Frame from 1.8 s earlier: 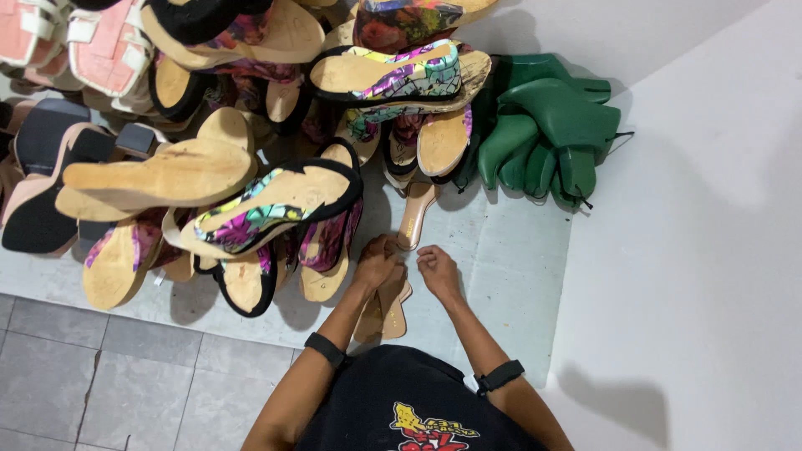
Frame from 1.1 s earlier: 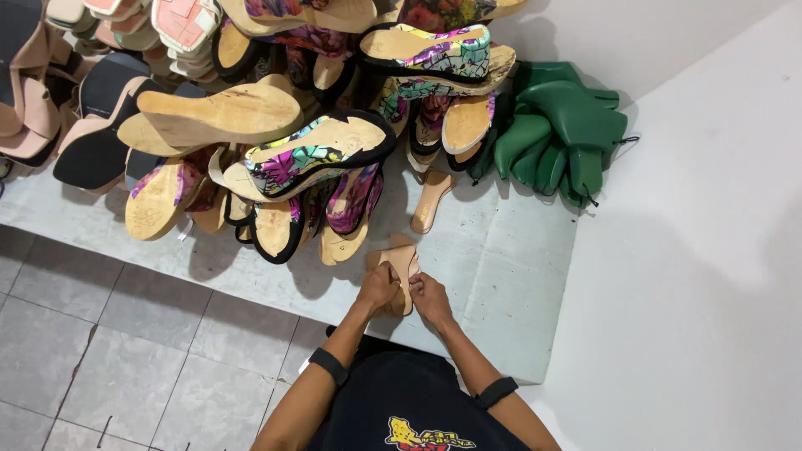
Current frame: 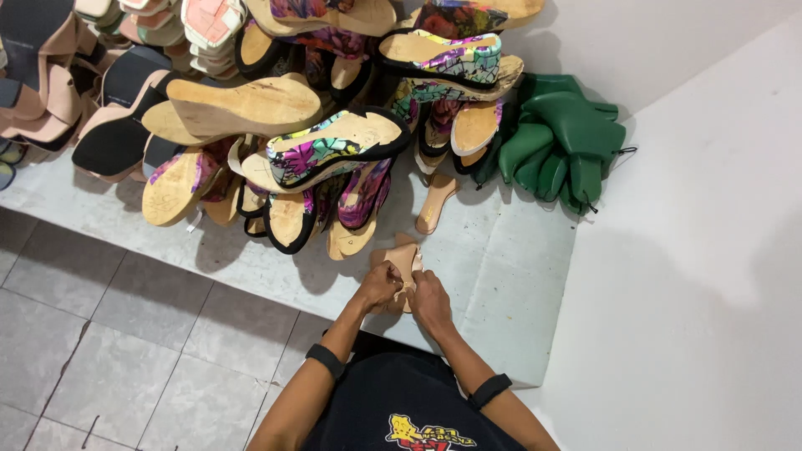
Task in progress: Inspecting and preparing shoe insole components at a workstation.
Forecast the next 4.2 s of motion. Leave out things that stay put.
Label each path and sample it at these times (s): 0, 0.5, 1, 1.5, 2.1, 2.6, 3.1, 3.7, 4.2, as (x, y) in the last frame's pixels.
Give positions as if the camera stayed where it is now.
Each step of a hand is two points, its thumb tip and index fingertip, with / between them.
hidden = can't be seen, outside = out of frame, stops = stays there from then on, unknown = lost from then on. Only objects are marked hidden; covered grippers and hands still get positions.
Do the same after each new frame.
left hand: (399, 285)/(396, 278) (400, 284)/(395, 276) (400, 282)/(394, 274) (401, 283)/(396, 276) (402, 281)/(396, 274) (410, 274)/(393, 265) stops

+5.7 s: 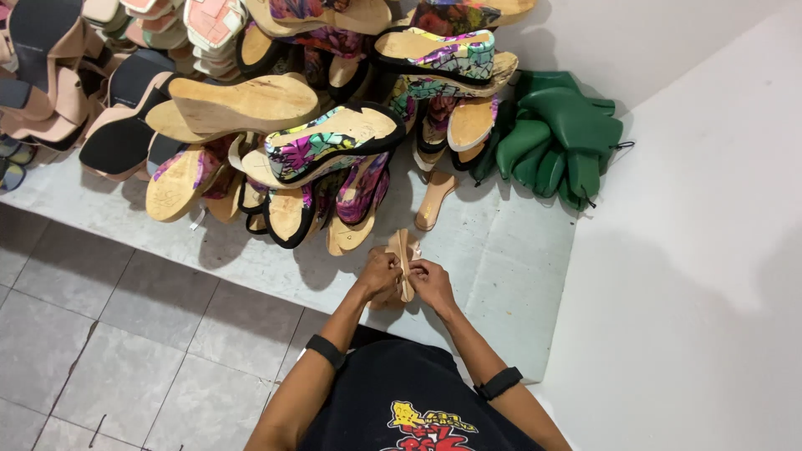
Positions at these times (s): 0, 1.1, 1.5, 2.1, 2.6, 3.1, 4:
tan insole: (405, 266) (430, 262) (417, 263) (442, 228) (443, 186) (447, 171) (444, 168)
left hand: (401, 270)/(396, 274) (399, 278)/(392, 282) (400, 266)/(392, 265) (426, 247)/(415, 236) (427, 224)/(422, 216) (425, 205)/(424, 201) (421, 205)/(418, 202)
right hand: (411, 273)/(409, 266) (437, 271)/(435, 267) (420, 268)/(417, 273) (437, 255)/(434, 246) (434, 224)/(435, 223) (439, 210)/(442, 203) (436, 205)/(442, 199)

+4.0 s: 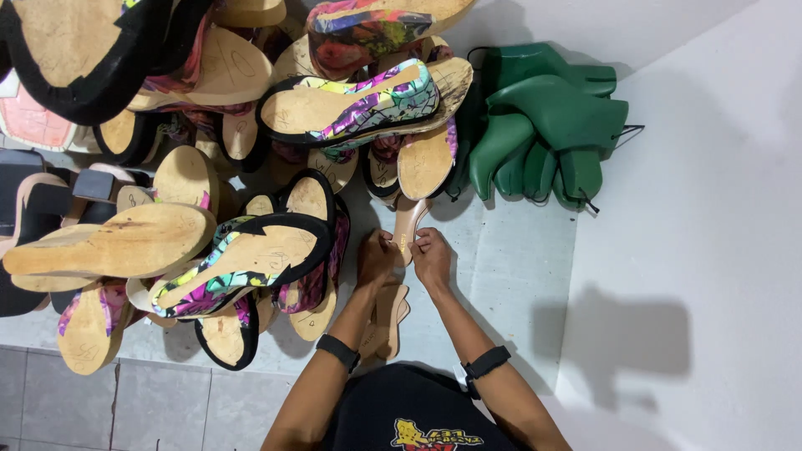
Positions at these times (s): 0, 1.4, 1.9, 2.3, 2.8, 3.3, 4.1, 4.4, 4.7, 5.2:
tan insole: (406, 228) (398, 274) stops
tan insole: (390, 322) (390, 295) (389, 298) (393, 300) (395, 297) (416, 293) (413, 278) (406, 293) (400, 294) (413, 305)
tan insole: hidden hidden hidden hidden hidden (388, 347) (368, 383) (366, 359) (368, 334) (409, 307)
left hand: (394, 244)/(389, 239) (384, 342)/(377, 338) (385, 344)/(381, 342) (384, 343)/(382, 339) (385, 339)/(382, 340) (377, 346)/(369, 350) (362, 402)/(348, 401) (355, 390)/(344, 390) (374, 365)/(359, 358) (394, 345)/(385, 320)
right hand: (411, 244)/(418, 234) (392, 353)/(400, 338) (387, 361)/(385, 342) (385, 361)/(387, 339) (390, 353)/(389, 339) (430, 330)/(427, 318) (429, 325)/(425, 318) (404, 339)/(402, 330) (395, 333)/(383, 337) (410, 323)/(396, 317)

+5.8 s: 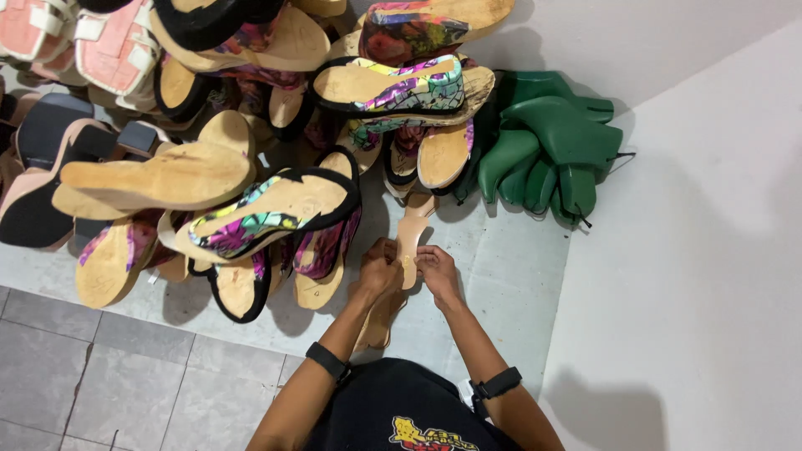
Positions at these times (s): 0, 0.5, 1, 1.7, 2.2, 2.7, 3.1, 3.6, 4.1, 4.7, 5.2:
tan insole: (411, 243) (415, 228) stops
tan insole: (381, 321) (381, 321) (381, 321) (381, 321) (385, 305) (388, 308) (383, 304) (387, 308) (388, 306) (413, 311) (417, 307)
tan insole: hidden hidden hidden hidden hidden hidden hidden hidden hidden (380, 320) (382, 351)
left hand: (397, 259)/(394, 246) (402, 231)/(401, 226) (407, 232)/(402, 224) (405, 254)/(400, 242) (381, 312)/(372, 308) (381, 327)/(371, 307) (386, 316)/(382, 314) (390, 313)/(386, 315) (390, 312)/(387, 316) (384, 316)/(378, 320) (391, 347)/(383, 352)
right hand: (415, 260)/(416, 253) (418, 241)/(422, 234) (419, 239)/(428, 230) (428, 270)/(427, 262) (400, 321)/(400, 314) (392, 328)/(397, 314) (386, 333)/(385, 313) (390, 328)/(387, 311) (395, 324)/(389, 312) (416, 308)/(414, 305) (430, 305)/(425, 305)

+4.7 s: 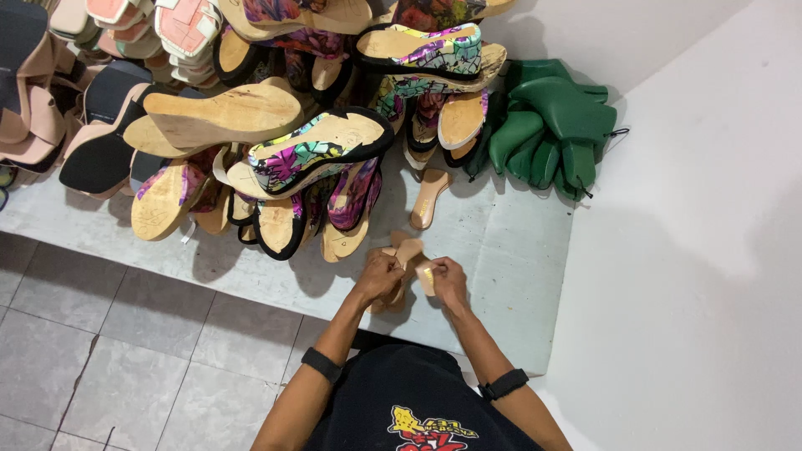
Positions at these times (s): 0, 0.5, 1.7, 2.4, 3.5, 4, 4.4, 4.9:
tan insole: (425, 274) (430, 264) (414, 256) (423, 202) stops
tan insole: (396, 274) (400, 294) hidden hidden hidden hidden hidden hidden
left hand: (401, 269)/(394, 275) (409, 290)/(401, 296) (408, 256)/(407, 253) (414, 216)/(408, 210) (414, 211)/(407, 205) (411, 223)/(410, 217) (401, 256)/(399, 254) (385, 290)/(381, 282)
right hand: (429, 267)/(426, 266) (443, 259)/(438, 260) (414, 269)/(415, 255) (423, 220)/(427, 215) (426, 215)/(435, 211) (430, 234)/(433, 223) (422, 265)/(420, 259) (398, 296)/(402, 286)

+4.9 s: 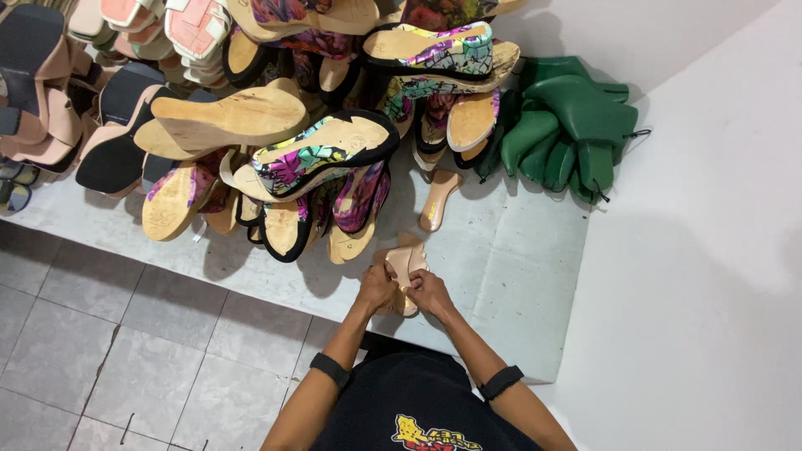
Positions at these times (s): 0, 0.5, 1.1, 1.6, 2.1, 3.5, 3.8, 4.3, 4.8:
tan insole: (406, 272) (413, 264) (431, 226) (438, 192) (436, 190) (433, 199) stops
tan insole: hidden hidden (401, 289) (401, 289) (401, 289) (407, 269) (407, 274) stops
left hand: (394, 283)/(390, 276) (398, 280)/(394, 267) (415, 243)/(412, 231) (422, 201)/(421, 197) (422, 202)/(419, 195) (389, 276)/(389, 262) (393, 286)/(388, 274) (398, 288)/(394, 275) (398, 291)/(395, 278)
right hand: (407, 290)/(411, 280) (413, 272)/(417, 272) (432, 248)/(433, 243) (437, 211)/(439, 207) (437, 209)/(444, 201) (418, 274)/(423, 264) (415, 281)/(423, 265) (413, 279)/(424, 269) (422, 271)/(427, 269)

